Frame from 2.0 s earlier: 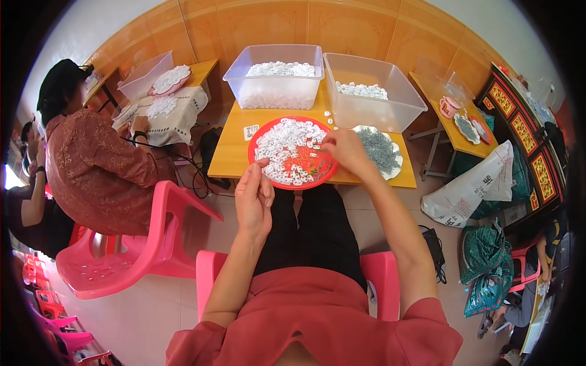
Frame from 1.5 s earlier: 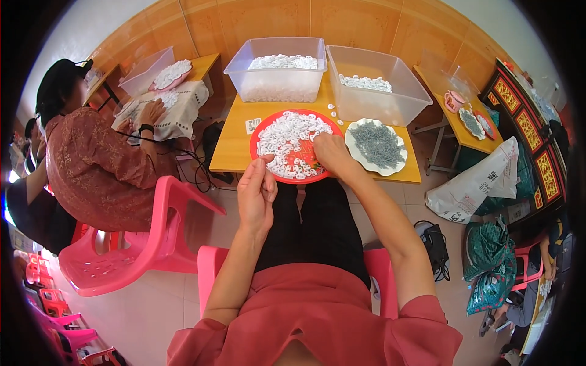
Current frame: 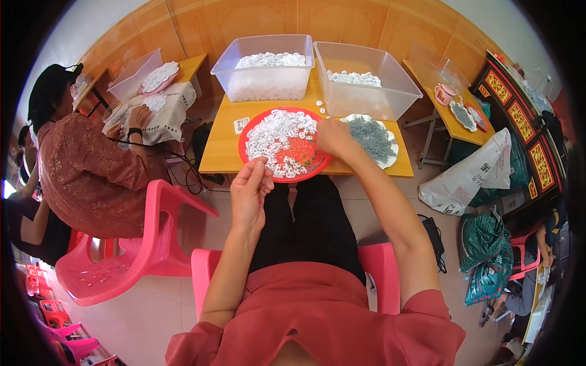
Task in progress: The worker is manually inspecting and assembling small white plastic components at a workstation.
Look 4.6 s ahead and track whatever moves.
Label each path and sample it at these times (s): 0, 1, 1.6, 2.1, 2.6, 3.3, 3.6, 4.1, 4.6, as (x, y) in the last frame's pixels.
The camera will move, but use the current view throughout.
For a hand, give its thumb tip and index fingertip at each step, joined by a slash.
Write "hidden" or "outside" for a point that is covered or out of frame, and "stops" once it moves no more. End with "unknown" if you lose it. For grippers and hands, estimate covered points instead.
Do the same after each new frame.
small white plastic insert: hidden (270, 170) (267, 177) (275, 181) (279, 183) (280, 182) (281, 182) (273, 181) (254, 182)
tiny metal spring: hidden hidden (286, 159) (281, 184) (286, 187) (285, 187) (287, 189) hidden hidden
left hand: (261, 170)/(267, 168) (267, 180)/(274, 170) (268, 189)/(273, 184) (273, 192)/(277, 190) (274, 192)/(280, 192) (278, 194)/(282, 192) (280, 195)/(284, 196) (271, 189)/(276, 192) (247, 188)/(252, 187)
right hand: (323, 146)/(326, 143) (315, 161)/(316, 158) (296, 172)/(297, 165) (292, 190)/(284, 170) (299, 191)/(290, 170) (297, 193)/(297, 181) (296, 194)/(303, 186) (304, 175)/(304, 161) (311, 148)/(313, 148)

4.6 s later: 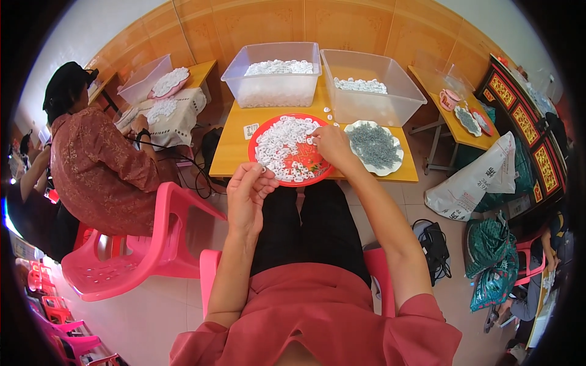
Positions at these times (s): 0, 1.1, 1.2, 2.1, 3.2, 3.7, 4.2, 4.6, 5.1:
small white plastic insert: (263, 169) (243, 171) (243, 170) (227, 178) (228, 176) (229, 171) (231, 162) (222, 160) (240, 164)
left hand: (257, 174)/(261, 174) (237, 176)/(244, 182) (234, 176)/(241, 181) (222, 183)/(228, 186) (224, 180)/(229, 184) (224, 176)/(230, 179) (226, 168)/(232, 171) (214, 168)/(222, 171) (233, 168)/(239, 172)
right hand: (317, 146)/(319, 146) (302, 154)/(302, 153) (301, 155)/(301, 154) outside (320, 356)/outside (332, 349)/outside (328, 285)/(338, 286) (297, 155)/(298, 151) (293, 151)/(289, 150)

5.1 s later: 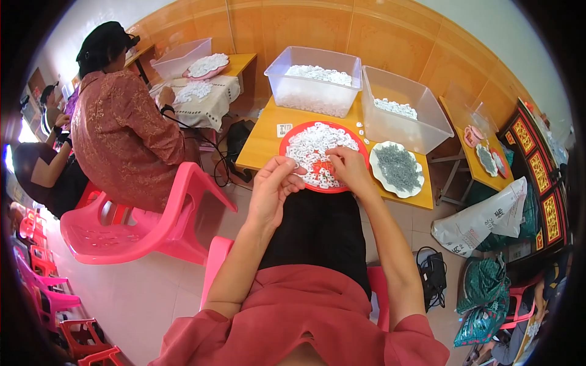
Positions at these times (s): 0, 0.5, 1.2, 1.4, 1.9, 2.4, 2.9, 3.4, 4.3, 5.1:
small white plastic insert: (297, 166) (324, 172) (323, 172) (326, 173) (330, 174) (333, 175) (337, 183) (336, 186) hidden hidden
white oval plastic shell: hidden (335, 172) (338, 168) (338, 168) (339, 170) (339, 173) (343, 182) (340, 185) stops
left hand: (289, 168)/(294, 173) (321, 181)/(325, 181) (317, 178)/(321, 177) (319, 179)/(323, 178) (326, 182)/(327, 181) (334, 186)/(333, 186) (342, 196)/(349, 176) (341, 202)/(347, 185) (342, 197)/(349, 179) (329, 191)/(345, 178)
right hand: (336, 164)/(332, 162) (342, 181)/(339, 164) (347, 177)/(342, 166) (348, 179)/(343, 169) (348, 180)/(344, 171) (348, 182)/(343, 173) (354, 187)/(364, 178) (354, 192)/(363, 181) (350, 187)/(347, 205) (339, 201)/(350, 194)

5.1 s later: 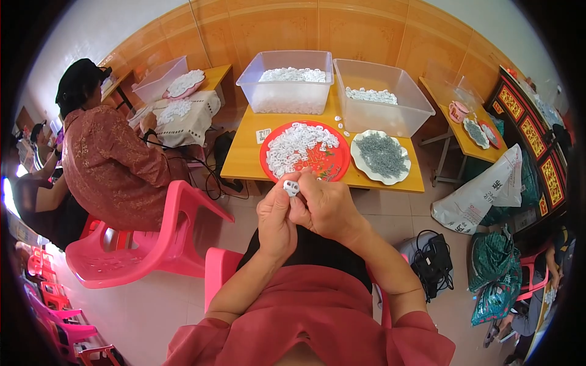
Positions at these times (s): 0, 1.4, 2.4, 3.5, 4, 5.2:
tiny metal spring: hidden hidden hidden hidden (347, 148) (341, 159)
left hand: (282, 196)/(300, 179) (291, 196)/(297, 180) (282, 193)/(291, 181) (265, 173)/(281, 171) (270, 175)/(282, 172) (307, 205)/(309, 199)
right hand: (294, 204)/(303, 195) (301, 190)/(291, 204) (297, 193)/(294, 212) (360, 145)/(351, 149) (351, 155)/(355, 159) (346, 166)/(350, 168)

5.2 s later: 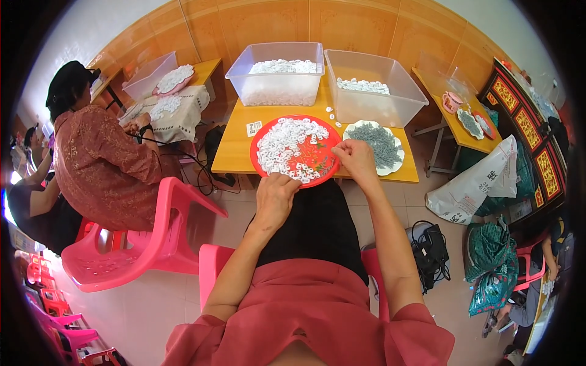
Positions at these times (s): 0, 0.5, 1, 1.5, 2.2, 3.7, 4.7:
small white plastic insert: hidden hidden hidden hidden (268, 170) (264, 179) (281, 186)
tiny metal spring: (332, 149) hidden hidden hidden (303, 150) (282, 172) (286, 188)
left hand: (298, 197)/(300, 191) (289, 187)/(288, 183) (283, 192)/(282, 186) (278, 190)/(278, 182) (265, 182)/(270, 176) (263, 190)/(264, 180) (278, 196)/(277, 189)
right hand: (338, 157)/(342, 158) (306, 163)/(306, 159) (293, 168)/(296, 165) (291, 164)/(297, 165) (311, 161)/(316, 160) (292, 181)/(291, 180) (299, 195)/(293, 180)

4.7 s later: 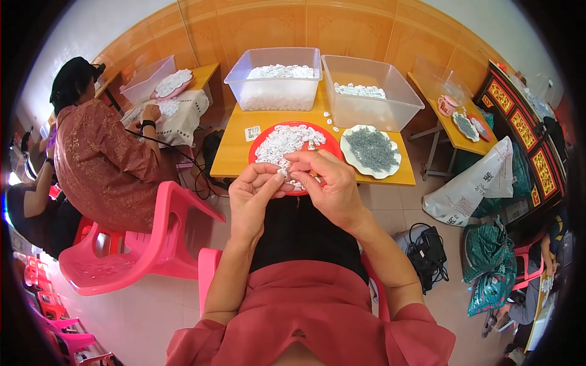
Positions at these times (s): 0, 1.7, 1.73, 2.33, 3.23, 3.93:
small white plastic insert: (283, 173) (288, 175) (287, 174) (253, 161) (252, 162) (276, 170)
left hand: (281, 183)/(279, 176) (288, 187)/(287, 183) (288, 186)/(286, 182) (250, 170)/(251, 165) (249, 172)/(250, 168) (274, 181)/(273, 176)
right hand: (301, 180)/(295, 165) (299, 183)/(311, 177) (299, 181)/(309, 175) (312, 154)/(304, 150) (291, 163)/(294, 158) (295, 172)/(286, 167)

